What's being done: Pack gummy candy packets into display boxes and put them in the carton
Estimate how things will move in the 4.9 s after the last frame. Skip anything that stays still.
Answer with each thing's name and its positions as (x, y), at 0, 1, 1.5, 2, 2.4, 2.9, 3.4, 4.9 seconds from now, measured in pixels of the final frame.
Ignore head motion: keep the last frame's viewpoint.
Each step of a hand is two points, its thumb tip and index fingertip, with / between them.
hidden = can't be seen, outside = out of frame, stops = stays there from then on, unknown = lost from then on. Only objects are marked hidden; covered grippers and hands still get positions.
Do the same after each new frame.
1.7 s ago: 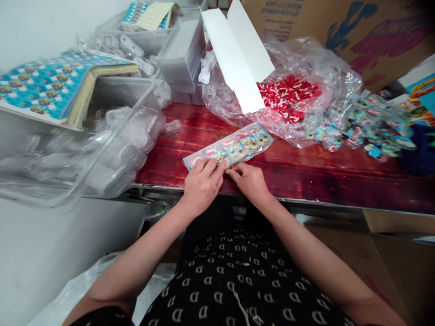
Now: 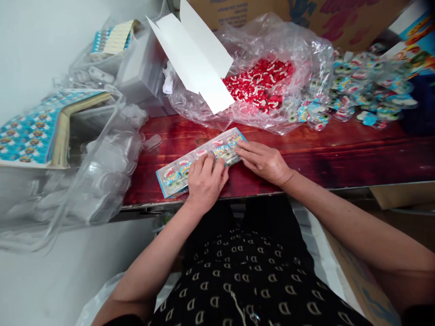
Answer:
filled gummy candy display box: (203, 163) (201, 163) (192, 168) (199, 157) (203, 155) (204, 157) (201, 163) (203, 163)
right hand: (242, 158)/(232, 153) (292, 142)/(283, 130) outside outside outside outside (428, 110)/(434, 124) (227, 163)/(233, 172)

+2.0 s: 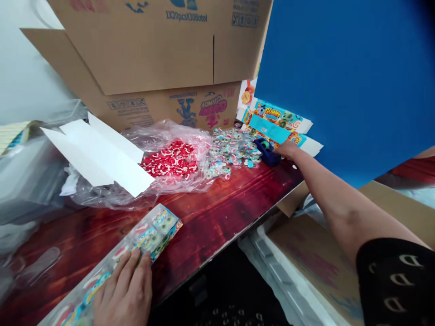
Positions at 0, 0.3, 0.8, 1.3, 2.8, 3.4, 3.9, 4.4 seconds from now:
filled gummy candy display box: (116, 272) (122, 265) (124, 266) (120, 278) (129, 270) (127, 271) (127, 282) (150, 267)
left hand: (145, 266)/(147, 258) (146, 266)/(147, 257) (146, 267)/(146, 254) (147, 269)/(150, 258) (154, 267)/(155, 247) (140, 270)/(148, 246) (114, 282)/(127, 259) (134, 283)/(128, 227)
right hand: (272, 153)/(275, 153) (277, 150)/(281, 149) (280, 154)/(279, 156) (262, 168)/(268, 174) (161, 252)/(171, 259) (171, 252)/(179, 256) (144, 288)/(148, 284) (169, 247)/(157, 231)

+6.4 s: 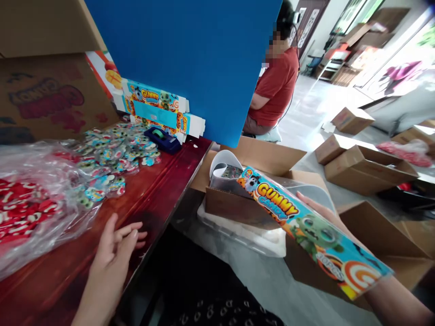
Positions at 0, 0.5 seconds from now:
filled gummy candy display box: (309, 228) (262, 193)
right hand: (297, 200)/(277, 207) (280, 176)/(273, 181)

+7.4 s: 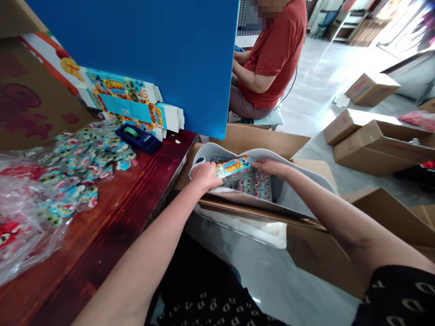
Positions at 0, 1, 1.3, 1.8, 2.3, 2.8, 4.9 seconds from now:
filled gummy candy display box: (231, 169) (214, 168) (211, 170) (206, 170) (215, 175) (215, 179) (210, 179)
left hand: (221, 181)/(215, 171) (214, 181)/(205, 172) (212, 187)/(205, 168) (212, 190)/(202, 171) (196, 203)/(204, 208) (189, 203)/(197, 209) (207, 213)/(211, 220)

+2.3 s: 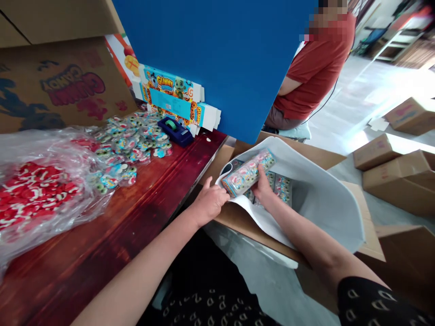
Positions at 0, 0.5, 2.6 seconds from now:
left hand: (220, 198)/(226, 205) (215, 197)/(220, 204) (231, 210)/(233, 217)
right hand: (258, 167)/(251, 167) (255, 170)/(250, 174) (244, 170)/(244, 170)

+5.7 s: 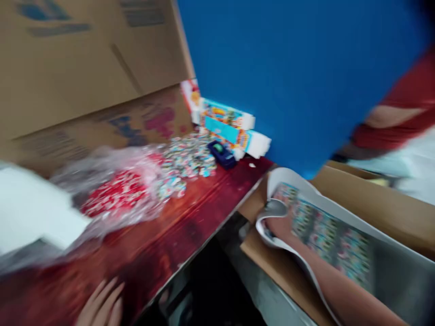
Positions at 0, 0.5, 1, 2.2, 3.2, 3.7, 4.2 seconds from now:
filled gummy candy display box: (284, 201) (282, 231) hidden hidden hidden hidden hidden
white unfolded display box blank: (31, 210) (31, 210) (31, 210) (82, 273) (142, 272) (134, 277) (150, 288)

